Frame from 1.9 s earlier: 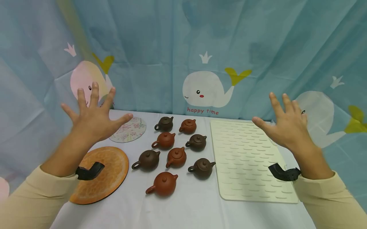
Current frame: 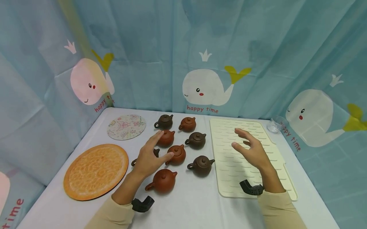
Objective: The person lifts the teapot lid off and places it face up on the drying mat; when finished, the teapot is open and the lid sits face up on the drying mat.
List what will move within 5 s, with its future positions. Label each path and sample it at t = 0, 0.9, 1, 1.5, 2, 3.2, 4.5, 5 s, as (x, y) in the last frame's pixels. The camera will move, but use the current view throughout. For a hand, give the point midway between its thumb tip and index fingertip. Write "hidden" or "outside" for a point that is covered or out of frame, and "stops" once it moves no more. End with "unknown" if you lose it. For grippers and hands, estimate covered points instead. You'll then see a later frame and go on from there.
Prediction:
dark brown teapot lid: (202, 162) (202, 162) (202, 162) (202, 162) (202, 162) (203, 159) (219, 143) (221, 146)
left hand: (164, 143) (185, 155) (187, 156) (190, 160) (189, 164) stops
right hand: (232, 137) (213, 148) (212, 149) (205, 155) (200, 160) (201, 158) (218, 144) (220, 145)

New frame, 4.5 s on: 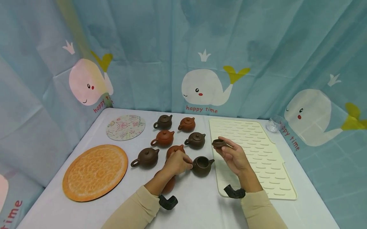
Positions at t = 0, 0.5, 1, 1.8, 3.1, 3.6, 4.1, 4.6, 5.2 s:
dark brown teapot lid: (218, 143) (221, 146) (224, 148) (241, 152) (278, 173) (276, 176) (273, 176) stops
left hand: (189, 166) (189, 166) (189, 166) (189, 166) (189, 166) (189, 166) (189, 166) (189, 165) (185, 159)
right hand: (217, 143) (219, 145) (223, 148) (240, 153) (274, 173) (274, 177) (272, 178) (273, 177) (276, 172)

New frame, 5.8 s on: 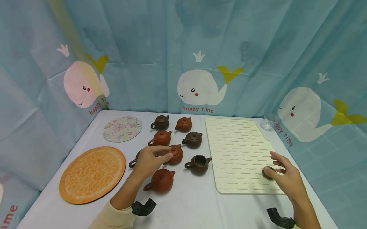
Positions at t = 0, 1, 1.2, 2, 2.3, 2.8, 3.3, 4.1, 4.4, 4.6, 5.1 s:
red clay teapot lid: (163, 176) (163, 176) (163, 176) (163, 176) (163, 176) (163, 176) (163, 176) (160, 177) (159, 177) (160, 176) (165, 169)
left hand: (167, 154) (147, 172) (146, 176) (146, 184) stops
right hand: (265, 160) (238, 155) (226, 154) (190, 155) (178, 159) (165, 168) (157, 176) (156, 179) (157, 176) (159, 174) (167, 170)

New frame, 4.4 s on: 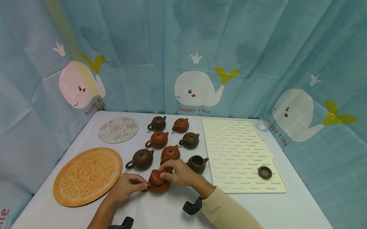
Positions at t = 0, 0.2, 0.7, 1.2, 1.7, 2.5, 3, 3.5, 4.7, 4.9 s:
red clay teapot lid: (157, 177) (157, 176) (163, 169) (173, 162) (182, 158) (201, 155) (219, 154) (233, 156) (247, 169) (248, 172)
right hand: (155, 176) (156, 175) (164, 170) (171, 161) (180, 157) (196, 157) (215, 157) (231, 159) (244, 171) (244, 173)

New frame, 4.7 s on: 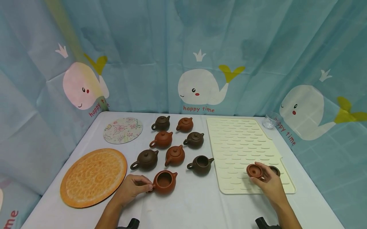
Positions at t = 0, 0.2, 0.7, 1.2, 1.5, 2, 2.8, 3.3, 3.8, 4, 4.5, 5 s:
left hand: (149, 188) (149, 188) (149, 187) (146, 179) (146, 170) (155, 161) (162, 161) stops
right hand: (251, 172) (251, 174) (248, 177) (251, 174) (254, 168) (252, 158) (226, 148) (208, 144) (190, 145) (184, 145) (175, 146) (171, 148)

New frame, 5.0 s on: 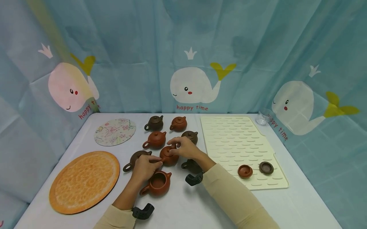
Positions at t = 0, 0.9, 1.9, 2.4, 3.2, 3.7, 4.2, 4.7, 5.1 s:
red clay teapot lid: (169, 152) (169, 152) (169, 146) (174, 142) (185, 137) (191, 139) (201, 139) (215, 140) (227, 139)
right hand: (165, 148) (163, 151) (167, 144) (173, 140) (182, 136) (185, 141) (196, 141) (210, 141) (223, 141)

